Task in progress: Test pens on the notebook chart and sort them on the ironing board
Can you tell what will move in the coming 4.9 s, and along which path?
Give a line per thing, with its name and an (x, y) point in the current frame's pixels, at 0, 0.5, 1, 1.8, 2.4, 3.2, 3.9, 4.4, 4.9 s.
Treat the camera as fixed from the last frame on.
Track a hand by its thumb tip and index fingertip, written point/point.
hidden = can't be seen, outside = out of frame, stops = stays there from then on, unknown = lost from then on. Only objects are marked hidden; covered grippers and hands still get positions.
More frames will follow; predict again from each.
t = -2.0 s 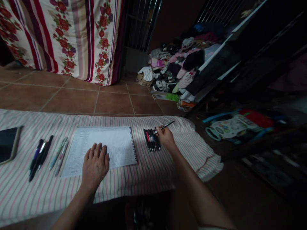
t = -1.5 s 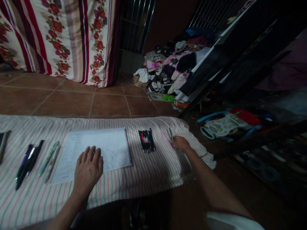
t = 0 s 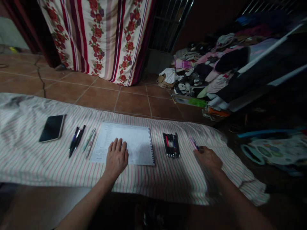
thick black pen barrel: (75, 143) (75, 143) (75, 143) (75, 143) (75, 143) (78, 139) (119, 153) (124, 153) (124, 154)
left hand: (126, 151)/(126, 143) (124, 151)/(125, 148) (89, 143)/(94, 140) (70, 145)/(73, 144) (73, 145)/(76, 144) (75, 144)/(73, 143) (114, 156)/(119, 153) (121, 157)/(124, 155) (121, 158)/(123, 159)
right hand: (195, 149)/(199, 149) (167, 138)/(165, 134) (122, 149)/(119, 147) (115, 157)/(112, 155) (117, 159)/(115, 157) (119, 159)/(117, 158) (130, 146)/(128, 149) (133, 147)/(131, 150) (133, 147)/(130, 150)

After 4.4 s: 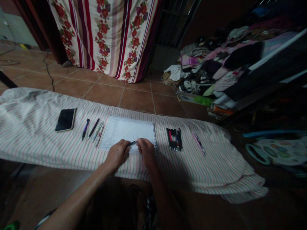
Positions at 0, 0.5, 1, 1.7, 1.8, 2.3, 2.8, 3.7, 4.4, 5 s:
right hand: (140, 138)/(138, 142) (139, 138)/(136, 142) (140, 136)/(137, 139) (138, 134)/(136, 134) (138, 134)/(136, 133) (137, 134)/(137, 137) (136, 133)/(138, 137) (137, 135)/(139, 127) (139, 134)/(141, 137) (139, 135)/(140, 137)

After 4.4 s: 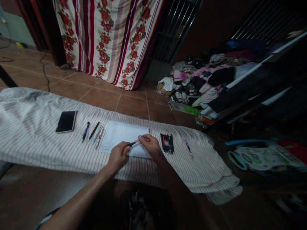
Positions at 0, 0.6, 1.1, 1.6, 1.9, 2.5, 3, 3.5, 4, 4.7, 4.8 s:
thick black pen barrel: (130, 144) (130, 144) (129, 144) (128, 144) (127, 144) (128, 145) (128, 144) (141, 155) outside hidden hidden
pinkish translucent pen cap: (137, 141) (137, 140) (139, 138) (143, 137) (143, 140) (145, 140) (145, 140) (142, 141) stops
left hand: (128, 147)/(132, 145) (128, 147)/(131, 146) (127, 147)/(130, 145) (127, 147)/(129, 144) (127, 146)/(129, 143) (129, 147)/(130, 144) (129, 147)/(129, 144) (144, 158)/(146, 153) outside unknown
right hand: (138, 137)/(140, 139) (139, 137)/(139, 140) (142, 137)/(142, 135) (146, 135)/(146, 136) (145, 140)/(146, 142) (147, 143)/(146, 140) (145, 143)/(146, 138) (147, 152)/(146, 149) outside/(214, 209) unknown

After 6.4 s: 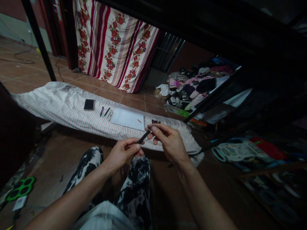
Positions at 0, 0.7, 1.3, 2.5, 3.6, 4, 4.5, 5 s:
thick black pen barrel: (144, 137) (140, 138) (139, 139) (134, 144) (133, 145) (131, 146) stops
thin pen ink refill: hidden (149, 129) (147, 130) (153, 132) (155, 135) (155, 136) (155, 139) (151, 140)
left hand: (143, 146)/(145, 145) (139, 147)/(140, 145) (137, 147)/(138, 144) (134, 150)/(135, 147) (133, 151)/(133, 147) stops
right hand: (151, 128)/(147, 127) (153, 121)/(150, 123) (155, 121)/(151, 121) (167, 123)/(165, 124) (169, 132)/(168, 131) (169, 134)/(168, 132) (172, 136)/(169, 133) (168, 135)/(163, 133)

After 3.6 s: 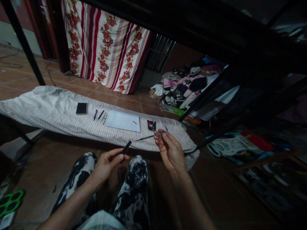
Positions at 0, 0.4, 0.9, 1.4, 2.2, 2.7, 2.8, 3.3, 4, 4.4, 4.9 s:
thick black pen barrel: (126, 148) (124, 150) (123, 150) (124, 152) (128, 153) (130, 153) stops
thin pen ink refill: (148, 137) (148, 137) (147, 142) (143, 143) (143, 145) (142, 147) (142, 147) (143, 147) (142, 150) hidden hidden
left hand: (126, 156)/(126, 151) (125, 155)/(126, 150) (123, 154)/(125, 150) (124, 155)/(126, 151) (126, 158)/(130, 156) stops
right hand: (161, 133)/(161, 132) (162, 135)/(161, 133) (164, 138)/(161, 134) (159, 137)/(155, 135) (157, 138)/(152, 136) (151, 139)/(150, 138) (150, 140)/(149, 139) (148, 143)/(147, 142) (148, 148)/(143, 148) (141, 154)/(138, 155) (140, 155)/(136, 149)

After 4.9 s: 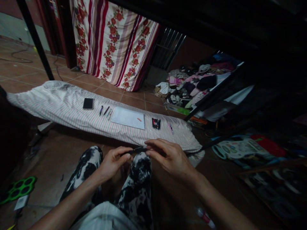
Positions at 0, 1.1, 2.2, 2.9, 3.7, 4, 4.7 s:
thick black pen barrel: (137, 150) (135, 139) (136, 144) (137, 143) (138, 138) (138, 140) (133, 148)
left hand: (132, 155)/(135, 153) (135, 148)/(139, 150) (139, 149)/(140, 154) (139, 148)/(139, 155) (136, 145)/(139, 151) (136, 146)/(139, 151) (128, 153)/(133, 149)
right hand: (147, 151)/(144, 145) (142, 132)/(139, 132) (141, 136)/(140, 133) (143, 137)/(140, 136) (147, 133)/(143, 132) (148, 134)/(145, 136) (140, 142)/(148, 152)

